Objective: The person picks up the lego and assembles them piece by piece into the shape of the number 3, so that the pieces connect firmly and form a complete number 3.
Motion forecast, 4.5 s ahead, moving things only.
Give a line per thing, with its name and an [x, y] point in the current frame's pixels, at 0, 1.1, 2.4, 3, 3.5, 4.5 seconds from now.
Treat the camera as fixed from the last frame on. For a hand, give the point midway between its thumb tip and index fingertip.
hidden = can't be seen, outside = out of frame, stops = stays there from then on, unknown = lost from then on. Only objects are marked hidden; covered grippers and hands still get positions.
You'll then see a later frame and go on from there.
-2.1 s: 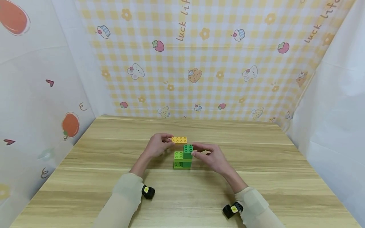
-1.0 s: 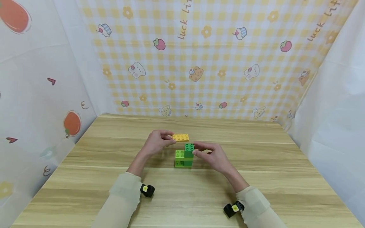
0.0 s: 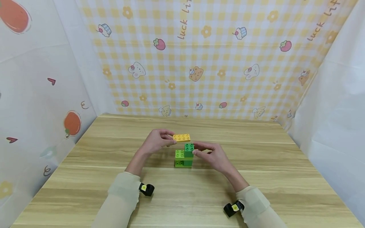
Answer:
yellow flat lego plate: [182, 137] [182, 138] [184, 144] stops
left hand: [173, 139] [173, 141] [175, 146] stops

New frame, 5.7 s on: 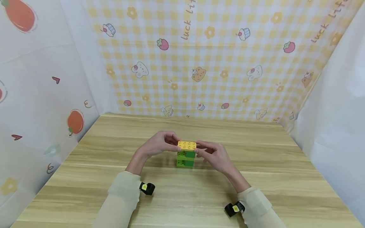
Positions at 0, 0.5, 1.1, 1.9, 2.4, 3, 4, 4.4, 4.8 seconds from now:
yellow flat lego plate: [187, 145] [187, 145] [187, 145] [187, 146] [187, 142] [188, 136] stops
green lego brick stack: [186, 158] [186, 158] [186, 158] [186, 159] [186, 157] [187, 153] [188, 150] stops
left hand: [179, 148] [179, 147] [179, 148] [176, 155] [176, 154] [178, 149] stops
right hand: [193, 147] [193, 147] [192, 150] [191, 155] [191, 153] [193, 148] [194, 149] [192, 149] [192, 150]

